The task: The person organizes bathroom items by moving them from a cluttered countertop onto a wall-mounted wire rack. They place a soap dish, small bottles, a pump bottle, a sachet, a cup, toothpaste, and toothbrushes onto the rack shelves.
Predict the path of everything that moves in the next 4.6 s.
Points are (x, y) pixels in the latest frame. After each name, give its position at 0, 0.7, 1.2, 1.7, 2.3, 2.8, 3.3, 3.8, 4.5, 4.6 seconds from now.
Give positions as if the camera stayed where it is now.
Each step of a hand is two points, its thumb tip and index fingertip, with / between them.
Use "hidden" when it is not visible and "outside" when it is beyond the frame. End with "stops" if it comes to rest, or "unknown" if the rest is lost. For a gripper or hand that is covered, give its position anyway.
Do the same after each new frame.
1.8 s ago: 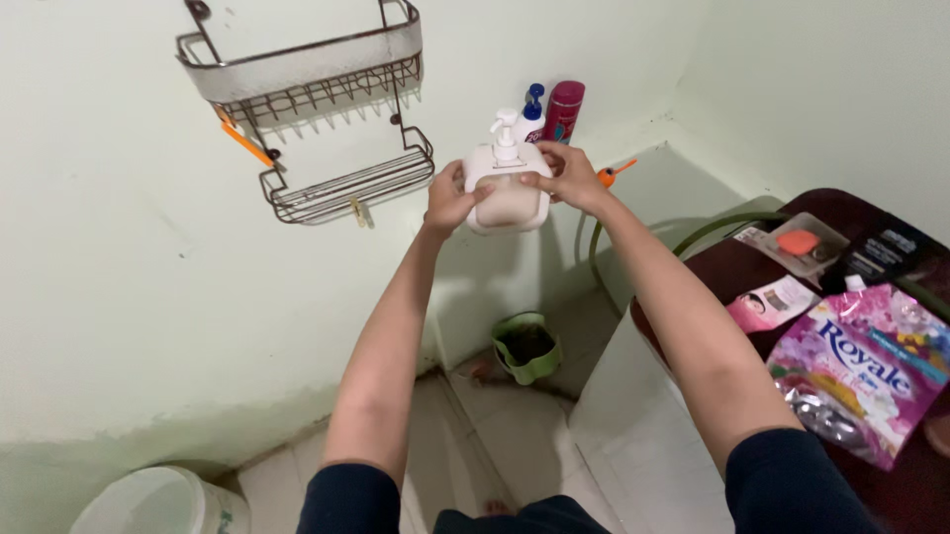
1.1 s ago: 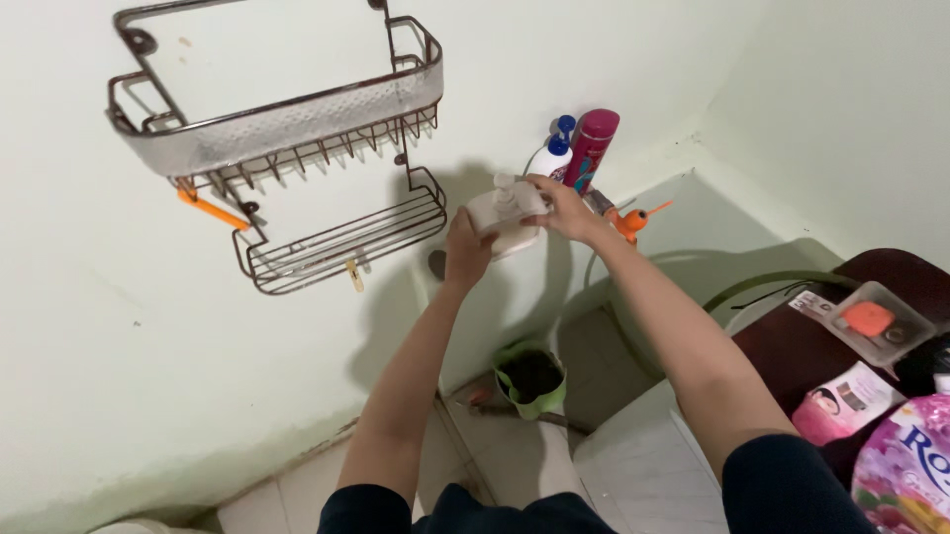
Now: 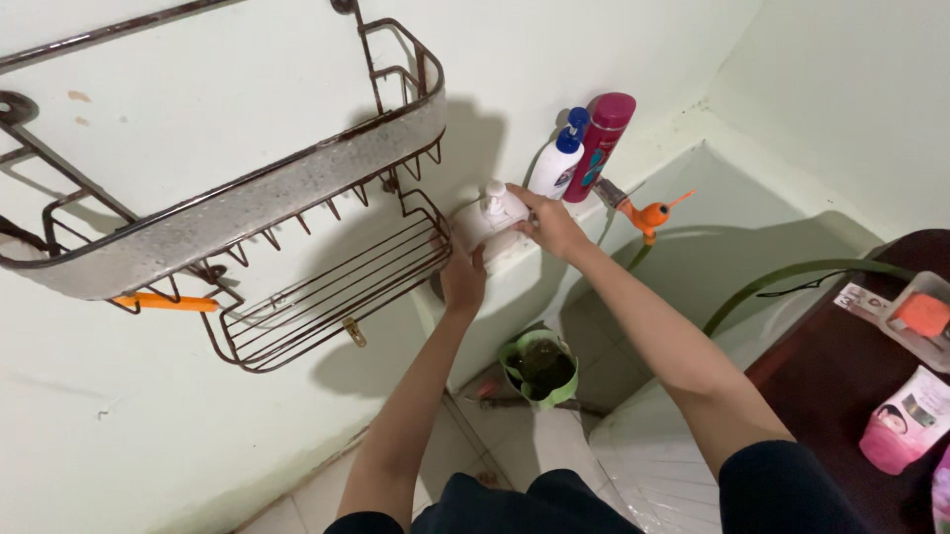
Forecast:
white square pump dispenser: (491, 223) (508, 244) stops
clear soap dish with orange soap: (923, 317) (923, 317) (923, 317) (923, 317) (923, 317) (923, 317) (923, 317) (923, 317) (876, 296) (874, 295)
left hand: (482, 245)/(445, 221) (524, 247)/(497, 230) (690, 324)/(688, 320) (846, 465)/(836, 450) outside outside outside (828, 368)/(824, 356) (816, 284)/(818, 276) (811, 286)/(811, 278)
right hand: (512, 230)/(506, 184) (548, 221)/(557, 191) (723, 324)/(728, 321) (906, 489)/(914, 490) outside outside outside outside (898, 337)/(899, 351) (898, 336)/(904, 351)

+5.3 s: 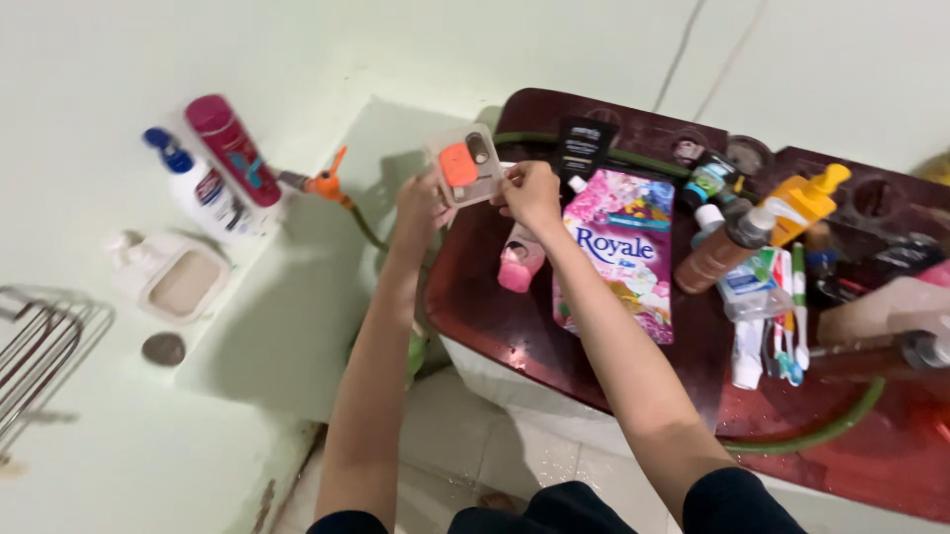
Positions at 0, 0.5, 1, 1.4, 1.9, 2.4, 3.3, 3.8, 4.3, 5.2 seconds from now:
clear soap dish with orange soap: (465, 163) (334, 239) (176, 381) outside outside outside outside outside outside outside
left hand: (432, 168)/(437, 172) (300, 248)/(308, 237) (154, 395)/(159, 392) outside outside outside outside outside outside outside
right hand: (506, 180)/(506, 179) (380, 210)/(379, 212) (233, 341)/(246, 328) (100, 382)/(107, 379) (1, 380)/(10, 374) outside (25, 368)/(24, 360) (15, 392)/(20, 379) outside/(15, 384) (94, 402)/(87, 386)

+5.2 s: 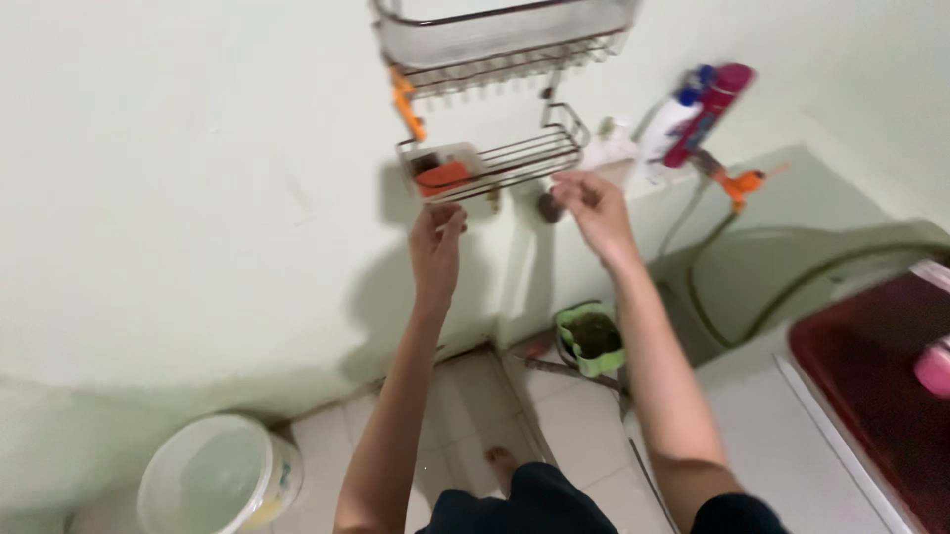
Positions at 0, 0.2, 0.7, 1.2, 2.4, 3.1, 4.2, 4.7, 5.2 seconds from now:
left hand: (458, 212)/(458, 209) (496, 237)/(494, 230) (633, 306)/(633, 299) (876, 427)/(878, 419) outside outside outside outside outside
right hand: (561, 194)/(558, 181) (603, 264)/(596, 253) (809, 393)/(806, 378) outside outside outside outside outside outside

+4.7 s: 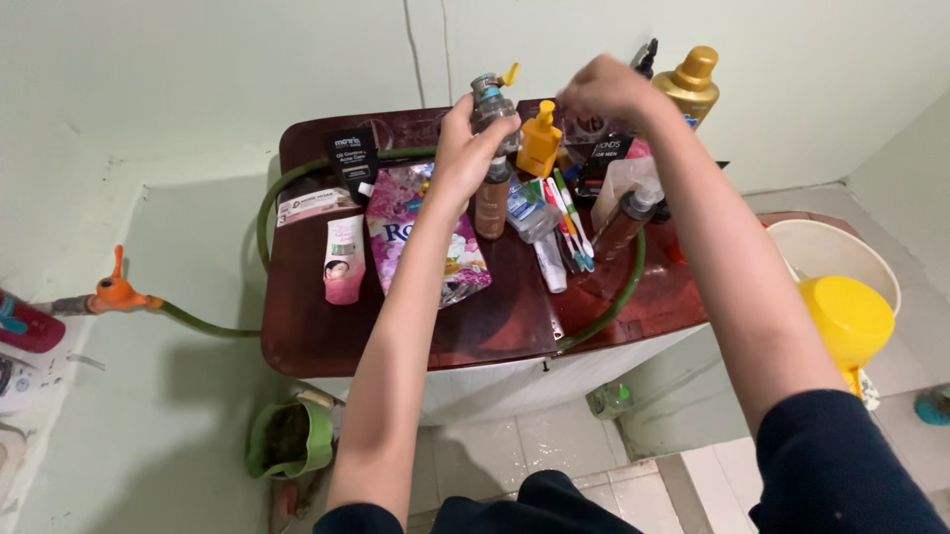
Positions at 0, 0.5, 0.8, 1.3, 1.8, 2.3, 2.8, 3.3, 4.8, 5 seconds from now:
small grey bottle with yellow tab: (494, 114) (467, 127) (462, 132) (452, 139) (465, 146) (418, 179) (308, 302) (162, 526) outside outside
small brown bottle with blue band: hidden hidden hidden hidden (565, 93) (489, 74) (345, 260) (200, 436) outside outside
left hand: (514, 118)/(507, 107) (491, 135)/(484, 122) (484, 141)/(475, 131) (477, 149)/(471, 136) (489, 153)/(480, 139) (442, 177)/(421, 152) (340, 273)/(308, 248) (213, 437)/(167, 420) outside outside
right hand: (553, 96)/(560, 98) (582, 168)/(587, 137) (588, 170)/(594, 143) (584, 153)/(592, 125) (567, 71)/(577, 58) (501, 94)/(496, 68) (349, 257)/(328, 248) (221, 405)/(194, 401) outside outside

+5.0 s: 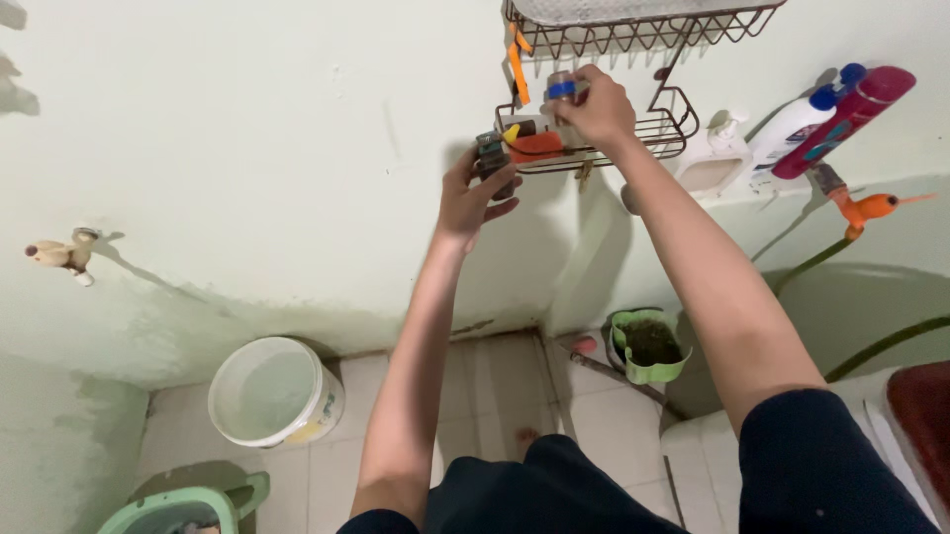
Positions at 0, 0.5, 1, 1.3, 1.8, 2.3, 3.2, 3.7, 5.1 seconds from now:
small grey bottle with yellow tab: (496, 163) (520, 161) (522, 158) (540, 144) (567, 114) (558, 134) (554, 117) (554, 117) hidden
small brown bottle with blue band: (561, 98) (556, 106) (545, 106) (529, 108) (529, 108) (529, 108) (529, 108) (529, 108) hidden
left hand: (510, 169)/(505, 158) (536, 165)/(527, 154) (550, 162)/(538, 139) (563, 157)/(540, 131) (569, 153)/(538, 114) (548, 157)/(535, 139) (529, 183)/(524, 170) (539, 244)/(545, 235) outside
right hand: (549, 112)/(572, 87) (539, 116)/(574, 88) (547, 109)/(583, 85) (586, 92)/(600, 84) (566, 119)/(581, 83) (552, 139)/(574, 101) (589, 158)/(607, 141) (617, 275)/(621, 266) outside

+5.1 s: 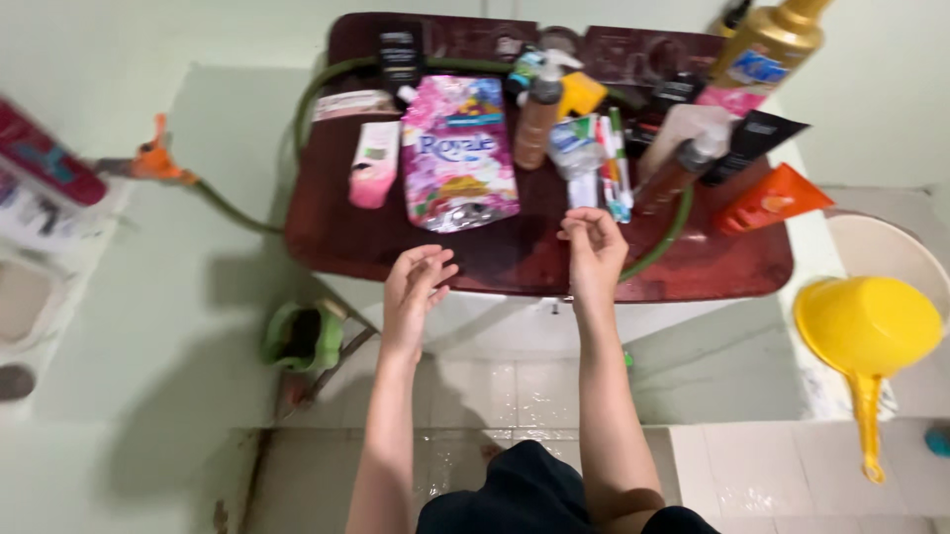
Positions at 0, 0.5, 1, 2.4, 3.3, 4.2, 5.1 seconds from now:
light brown pump bottle: (536, 123) (536, 123) (530, 111) (508, 116) (543, 132) (546, 153) hidden
dark brown pump bottle: (672, 177) (672, 177) (669, 165) (623, 158) (602, 179) (347, 188) outside
left hand: (433, 261)/(437, 250) (614, 210)/(613, 196) (550, 136)/(495, 106) (524, 134)/(494, 105) (555, 158)/(527, 121) (374, 249)/(320, 197) outside
right hand: (573, 219)/(571, 214) (728, 219)/(726, 214) (642, 178)/(693, 162) (597, 164)/(630, 147) (580, 184)/(615, 165) (319, 217)/(353, 160) outside

